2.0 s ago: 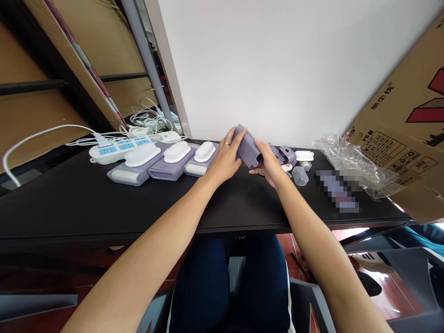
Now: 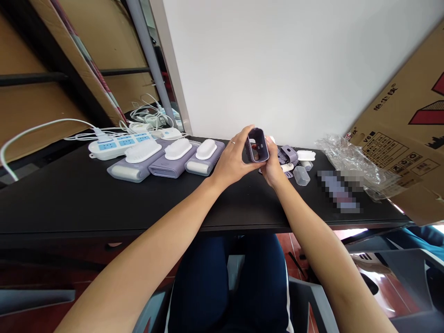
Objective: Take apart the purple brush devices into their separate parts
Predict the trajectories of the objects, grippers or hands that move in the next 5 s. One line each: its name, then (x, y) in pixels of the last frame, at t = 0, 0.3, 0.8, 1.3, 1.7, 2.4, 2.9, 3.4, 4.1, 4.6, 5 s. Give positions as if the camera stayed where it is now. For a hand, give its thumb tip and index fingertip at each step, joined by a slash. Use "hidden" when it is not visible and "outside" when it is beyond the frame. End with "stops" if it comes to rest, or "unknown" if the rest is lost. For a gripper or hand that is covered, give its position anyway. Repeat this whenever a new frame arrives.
purple plastic housing: (257, 146) (259, 148) (255, 145) (253, 143) (253, 144) (254, 144) (253, 142) (240, 133) (243, 161) (252, 160) (257, 155)
white oval brush head: hidden (272, 143) (267, 141) (266, 138) (265, 137) (267, 138) (268, 137) (300, 139) (279, 142) (279, 142) (274, 144)
left hand: (266, 164)/(255, 125) (267, 165)/(260, 127) (263, 160)/(255, 123) (261, 157)/(253, 122) (262, 157)/(251, 122) (263, 158)/(251, 122) (263, 157)/(250, 120) (251, 144)/(228, 113) (239, 154)/(234, 144) (246, 158)/(248, 157) (254, 163)/(257, 155)

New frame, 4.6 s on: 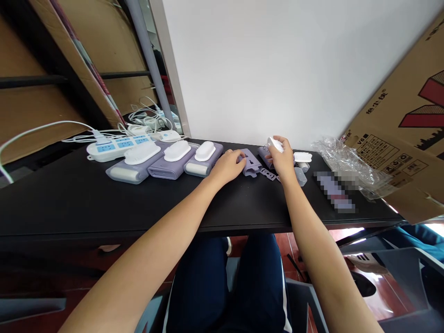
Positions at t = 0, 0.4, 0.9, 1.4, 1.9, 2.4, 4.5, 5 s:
white oval brush head: (276, 144) (271, 146) (258, 151) stops
purple housing with white brush: (205, 155) (205, 155) (205, 155) (206, 155) (225, 163) (228, 161) (183, 139) hidden
clear plastic cap: (196, 168) (196, 168) (196, 168) (211, 172) (226, 176) (225, 174) (228, 172) (235, 172)
small white lint roller: (196, 168) (196, 168) (196, 168) (211, 172) (226, 175) (225, 173) (209, 149) hidden
left hand: (245, 160)/(246, 159) (252, 164)/(255, 157) (247, 160)/(252, 159) (220, 146)/(219, 140) (219, 141)/(220, 138) unknown
right hand: (269, 146)/(272, 139) (261, 147)/(267, 140) (255, 155)/(256, 144) (261, 151)/(261, 146) (259, 152)/(256, 146) (220, 181)/(230, 152) (218, 183)/(229, 157) (234, 182)/(224, 177)

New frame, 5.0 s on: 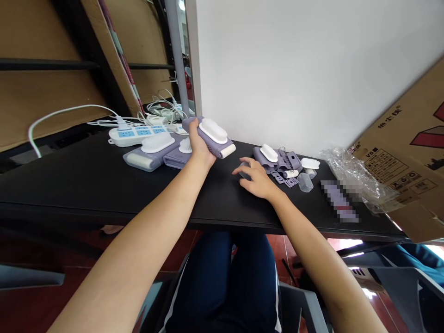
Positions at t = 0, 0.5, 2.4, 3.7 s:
clear plastic cap: (244, 170) hidden hidden (269, 198)
small white lint roller: hidden hidden (238, 161) (250, 166)
right hand: (241, 181)/(233, 175) (246, 164)/(249, 176) (237, 170)/(240, 151) (262, 170)/(264, 172)

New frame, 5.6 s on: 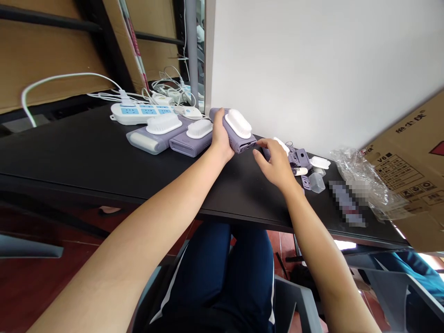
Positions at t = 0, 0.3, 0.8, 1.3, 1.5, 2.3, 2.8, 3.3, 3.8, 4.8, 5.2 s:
purple housing with white brush: (234, 130) (238, 132) (242, 136) (243, 136) (244, 136) (257, 135) (271, 131) (275, 125) (268, 129) (257, 132) (253, 131)
purple end cap: (216, 115) (220, 116) hidden hidden hidden (260, 118) (272, 117) (286, 116) (288, 132) (281, 140) (284, 139)
left hand: (219, 105)/(228, 112) (225, 109)/(235, 116) (229, 114)/(242, 121) (231, 116)/(242, 122) (233, 115)/(244, 121) (251, 118)/(257, 126) (269, 134)/(263, 114) (265, 129)/(264, 115) (247, 120)/(258, 125) (240, 118)/(252, 116) (239, 117)/(252, 118)
right hand: (256, 151)/(255, 144) (254, 153)/(259, 146) (252, 155)/(251, 145) (253, 154)/(251, 146) (254, 152)/(254, 143) (257, 152)/(263, 128) (261, 145)/(275, 125) (261, 144)/(283, 123) (296, 133)/(284, 139) (281, 137)/(282, 146) (284, 135)/(282, 146)

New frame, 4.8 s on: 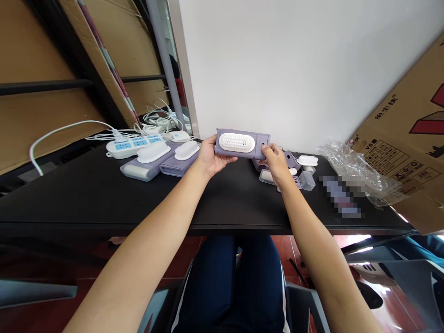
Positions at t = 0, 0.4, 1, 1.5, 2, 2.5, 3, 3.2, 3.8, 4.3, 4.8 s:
purple housing with white brush: (237, 143) (236, 143) (231, 140) (227, 137) (233, 151) (238, 161) stops
purple end cap: (263, 146) (263, 145) (277, 140) (288, 141) (292, 141) (289, 140) (287, 141) (283, 139) (302, 136) (300, 138) (272, 141)
metal coil spring: hidden hidden (262, 141) (265, 138) (271, 141) (268, 143) (269, 145) (262, 142) (278, 131) (277, 135) (268, 138)
small purple plastic plate: hidden hidden hidden (249, 133) (253, 142) (251, 144) hidden hidden hidden (275, 173) (276, 175)
left hand: (221, 133)/(233, 129) (220, 132)/(233, 131) (217, 133)/(228, 129) (213, 131)/(224, 128) (222, 147)/(226, 143) (225, 151)/(227, 154) (256, 162)/(253, 136) (248, 141)/(245, 130) (252, 147)/(248, 139) (275, 177)/(273, 168) (257, 154)/(258, 144)
right hand: (259, 144)/(264, 151) (261, 142)/(264, 151) (279, 134)/(277, 144) (288, 136)/(282, 144) (297, 137)/(287, 143) (295, 137)/(284, 145) (292, 136)/(281, 145) (288, 133)/(280, 143) (303, 133)/(299, 137) (301, 134)/(297, 141) (275, 135)/(270, 146)

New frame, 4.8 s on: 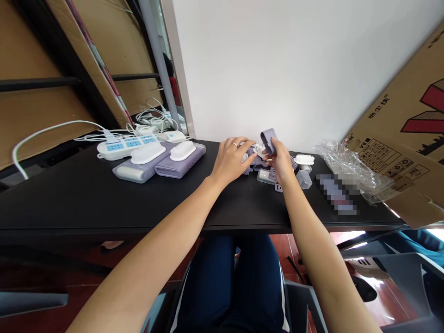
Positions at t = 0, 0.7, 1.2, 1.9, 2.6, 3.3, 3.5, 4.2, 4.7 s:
purple housing with white brush: (239, 162) (239, 162) (239, 162) (239, 162) (237, 162) (235, 163) (236, 155) (222, 135) (234, 141)
purple end cap: (269, 141) (306, 142) (293, 140) (280, 148) (278, 150) hidden hidden hidden hidden
metal coil spring: (265, 138) (252, 143) (253, 140) hidden hidden hidden hidden hidden hidden
left hand: (255, 154)/(255, 144) (251, 148)/(250, 150) (263, 162)/(257, 141) (246, 148)/(251, 146) (244, 165)/(241, 153) (244, 170)/(241, 155) (246, 155)/(239, 144) (226, 124)/(218, 128) (231, 128)/(236, 135)
right hand: (273, 134)/(268, 145) (310, 139)/(304, 143) (294, 138)/(293, 142) (278, 151)/(283, 147) (274, 151)/(277, 143) (261, 160)/(257, 154) (263, 155)/(258, 153) (280, 151)/(279, 147) (248, 155)/(250, 141)

